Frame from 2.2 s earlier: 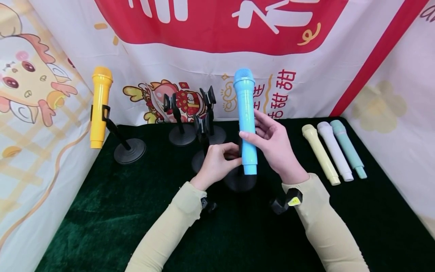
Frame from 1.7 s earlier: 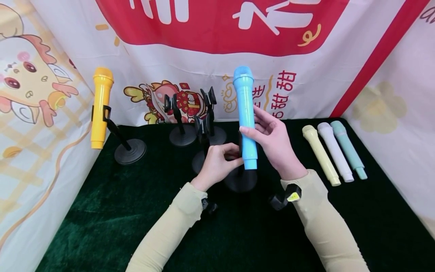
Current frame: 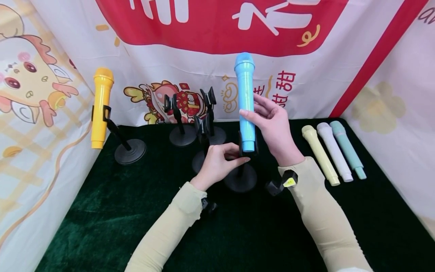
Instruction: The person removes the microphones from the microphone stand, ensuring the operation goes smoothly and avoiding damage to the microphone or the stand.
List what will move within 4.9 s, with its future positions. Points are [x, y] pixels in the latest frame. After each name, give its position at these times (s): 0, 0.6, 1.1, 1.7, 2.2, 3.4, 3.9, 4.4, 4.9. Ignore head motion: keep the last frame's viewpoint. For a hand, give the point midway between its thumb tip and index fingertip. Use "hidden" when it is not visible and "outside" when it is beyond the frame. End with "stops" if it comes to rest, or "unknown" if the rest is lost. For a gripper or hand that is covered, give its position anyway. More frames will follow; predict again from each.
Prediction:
blue microphone: [246, 102] [254, 89] [270, 80] [280, 92] [284, 109] [290, 139] [295, 145] [300, 151] [302, 155]
right hand: [242, 102] [250, 89] [265, 85] [273, 98] [278, 112] [288, 141] [293, 147] [298, 151] [301, 154]

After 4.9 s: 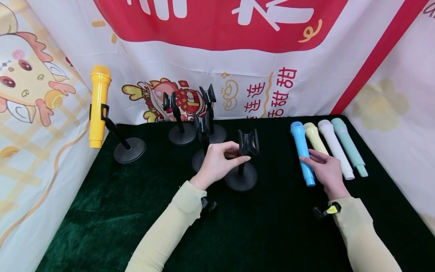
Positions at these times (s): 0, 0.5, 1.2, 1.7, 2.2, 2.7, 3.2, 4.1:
right hand: [302, 152] [303, 153] [303, 155] [304, 155] [304, 155] [306, 148] [292, 137] [244, 138]

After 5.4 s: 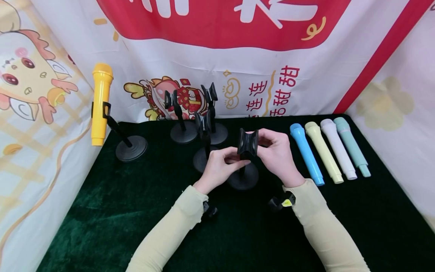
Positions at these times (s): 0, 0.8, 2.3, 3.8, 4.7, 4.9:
black microphone stand: [244, 161] [244, 162] [239, 168] [164, 150] [168, 145] [168, 145]
left hand: [243, 156] [243, 156] [238, 159] [163, 140] [126, 135] [118, 133]
right hand: [242, 139] [242, 142] [247, 145] [247, 149] stops

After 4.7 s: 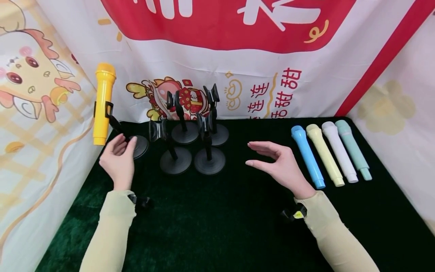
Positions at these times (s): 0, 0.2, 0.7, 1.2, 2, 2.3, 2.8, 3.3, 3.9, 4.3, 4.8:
bright yellow microphone: [103, 104] [103, 104] [103, 104] [103, 105] [96, 122] [98, 126] [131, 141] [176, 147] [229, 152] [244, 151] [242, 154]
black microphone stand: [122, 132] [122, 132] [122, 133] [122, 133] [124, 148] [128, 153] [154, 169] [191, 178] [232, 182] [241, 181] [240, 183]
left hand: [128, 135] [119, 133] [116, 126] [115, 126] [118, 143] [123, 148] [152, 163] [189, 174] [227, 176] [238, 175] [237, 175]
right hand: [246, 151] [247, 152] [248, 153] [249, 152] [247, 152] [246, 152] [245, 152] [247, 151] [251, 148] [253, 146] [247, 143]

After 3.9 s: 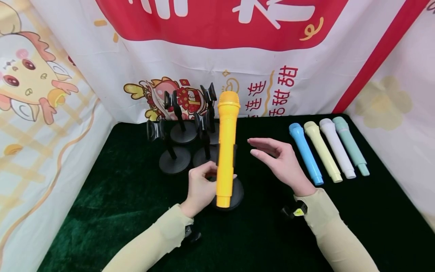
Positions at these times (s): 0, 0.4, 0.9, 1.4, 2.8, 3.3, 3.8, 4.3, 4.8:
bright yellow microphone: [226, 150] [241, 149] [240, 151] [239, 152] [238, 149] [238, 146] [239, 142] [239, 133] [238, 132]
black microphone stand: [230, 180] [239, 179] stops
left hand: [225, 174] [237, 173] stops
right hand: [248, 146] [251, 144] [245, 141] [233, 140] [233, 134] [232, 131] [233, 127] [234, 118] [232, 118]

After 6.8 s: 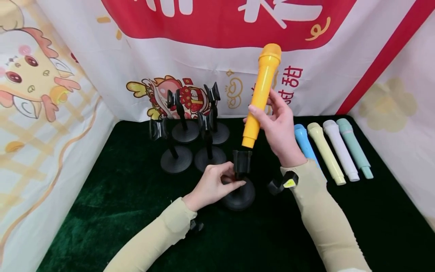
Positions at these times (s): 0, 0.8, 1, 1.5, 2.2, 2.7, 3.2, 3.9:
bright yellow microphone: [260, 96] [275, 104] [278, 105] [287, 111] [291, 137] [290, 151] [290, 154] [293, 154]
black microphone stand: [240, 181] [240, 181] [240, 181] [240, 181] [240, 181] [240, 181] [239, 180] [212, 174]
left hand: [239, 178] [240, 177] [240, 177] [240, 177] [240, 177] [240, 178] [239, 176] [213, 168]
right hand: [250, 99] [269, 103] [273, 105] [282, 115] [289, 137] [287, 148] [288, 155] [293, 151]

